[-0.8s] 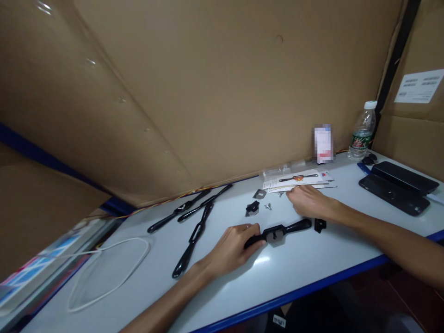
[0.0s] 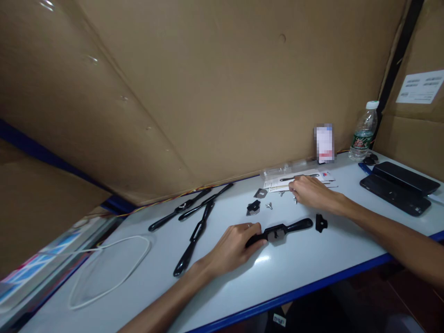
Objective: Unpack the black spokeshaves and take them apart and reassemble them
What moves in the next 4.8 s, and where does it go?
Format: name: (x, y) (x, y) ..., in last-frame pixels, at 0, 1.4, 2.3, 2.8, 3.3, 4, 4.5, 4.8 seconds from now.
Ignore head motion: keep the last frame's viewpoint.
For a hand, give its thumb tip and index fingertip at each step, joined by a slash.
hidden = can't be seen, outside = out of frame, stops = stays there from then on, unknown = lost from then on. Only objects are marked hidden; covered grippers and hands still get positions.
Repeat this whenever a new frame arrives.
silver thumb screw: hidden hidden (292, 196) (280, 216) (275, 225) (275, 227) (276, 231) hidden
right hand: (298, 193)/(296, 197) (274, 220)/(272, 222) (296, 199)/(293, 198) (280, 213)/(279, 216) (279, 227)/(275, 231) (283, 226)/(272, 235) (281, 229)/(276, 242) (288, 229)/(277, 240)

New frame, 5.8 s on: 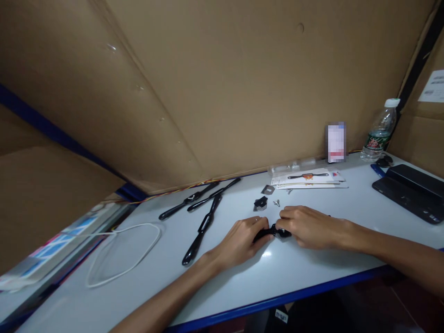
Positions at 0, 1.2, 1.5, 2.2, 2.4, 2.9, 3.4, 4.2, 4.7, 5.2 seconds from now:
right hand: (296, 230)/(284, 236) (285, 230)/(276, 232) (286, 233)/(278, 234) (288, 230)/(281, 240) (287, 229)/(281, 240) (287, 229)/(273, 236) (287, 225)/(278, 234) (283, 227)/(281, 235) (284, 235)/(280, 237) (278, 230)/(280, 228)

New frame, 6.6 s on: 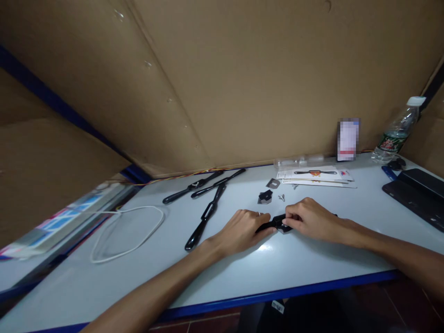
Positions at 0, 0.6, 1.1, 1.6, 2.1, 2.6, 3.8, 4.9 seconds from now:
right hand: (286, 221)/(292, 229) (287, 212)/(291, 222) (286, 226)/(291, 230) (301, 221)/(300, 214) (298, 221)/(302, 219) (297, 220)/(301, 220) (289, 206)/(284, 211) (300, 218)/(301, 223)

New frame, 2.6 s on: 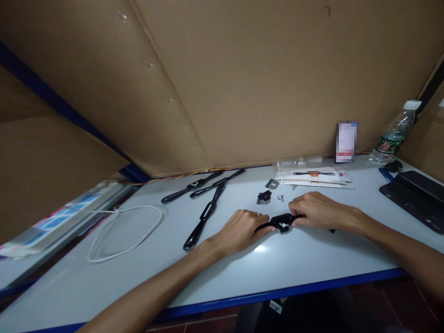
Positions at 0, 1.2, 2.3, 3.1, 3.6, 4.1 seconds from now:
right hand: (295, 221)/(299, 220) (287, 207)/(282, 212) (298, 218)/(299, 223) (291, 224)/(296, 231) (299, 219)/(300, 219) (298, 218)/(299, 222)

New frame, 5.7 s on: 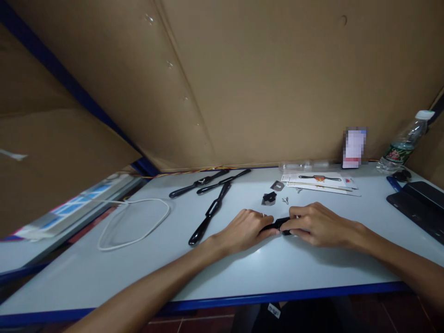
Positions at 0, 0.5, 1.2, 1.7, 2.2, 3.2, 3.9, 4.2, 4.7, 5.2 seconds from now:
right hand: (295, 229)/(283, 234) (305, 220)/(304, 225) (301, 222)/(302, 226) (290, 220)/(298, 224) (286, 218)/(295, 229) (292, 230)/(289, 232) (289, 223)/(292, 227) (293, 228)/(289, 233) (294, 225)/(295, 222) (300, 224)/(303, 228)

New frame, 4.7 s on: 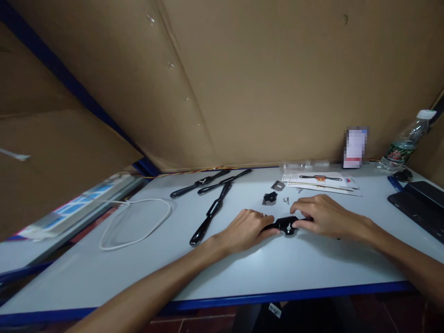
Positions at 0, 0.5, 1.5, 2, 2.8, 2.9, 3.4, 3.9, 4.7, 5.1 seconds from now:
black spokeshave: (286, 223) (286, 223) (285, 220) (283, 221) (283, 218) (283, 217) (278, 215) stops
black spokeshave blade cap: (288, 227) (288, 226) (285, 222) (283, 223) (283, 221) (283, 220) stops
silver thumb screw: (289, 228) (288, 228) (286, 226) (285, 227) (284, 224) stops
left hand: (282, 231)/(266, 232) (281, 231)/(266, 233) (279, 228)/(265, 226) (279, 228)/(265, 230) (277, 226)/(264, 226) (277, 228)/(263, 224) stops
right hand: (295, 225)/(296, 222) (300, 224)/(304, 228) (297, 220)/(302, 221) (288, 230)/(292, 228) (297, 219)/(302, 220) (296, 218)/(302, 219) (292, 216)/(295, 217) stops

